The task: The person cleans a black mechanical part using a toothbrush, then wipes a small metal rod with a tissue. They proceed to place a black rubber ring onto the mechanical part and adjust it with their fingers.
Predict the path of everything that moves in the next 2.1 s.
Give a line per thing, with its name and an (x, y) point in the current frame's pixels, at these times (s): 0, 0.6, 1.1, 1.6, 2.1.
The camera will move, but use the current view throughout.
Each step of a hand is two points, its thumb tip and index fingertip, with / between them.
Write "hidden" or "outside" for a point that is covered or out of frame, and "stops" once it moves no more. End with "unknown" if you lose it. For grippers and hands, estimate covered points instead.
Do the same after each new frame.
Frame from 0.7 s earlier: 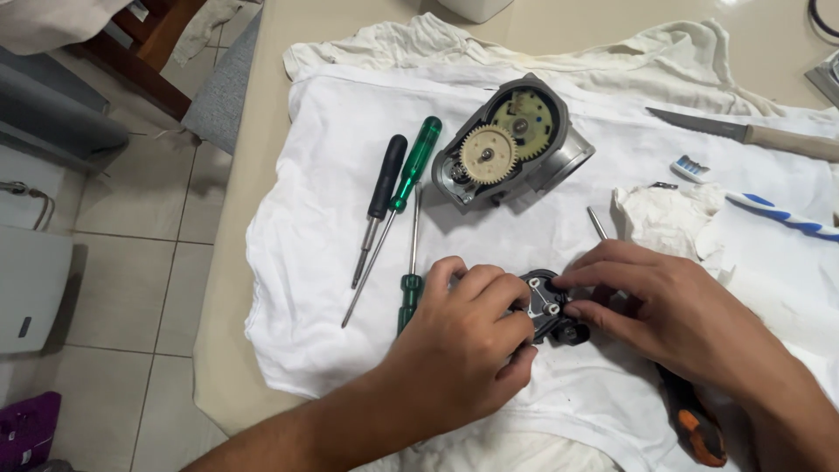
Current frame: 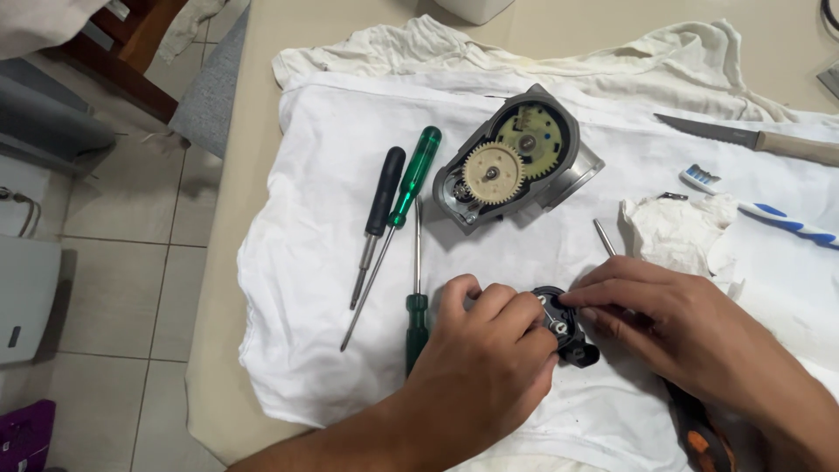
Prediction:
left hand: (542, 353)/(532, 359) (548, 347)/(536, 353) (552, 341)/(536, 351) (561, 339)/(539, 341) (563, 343)/(544, 343)

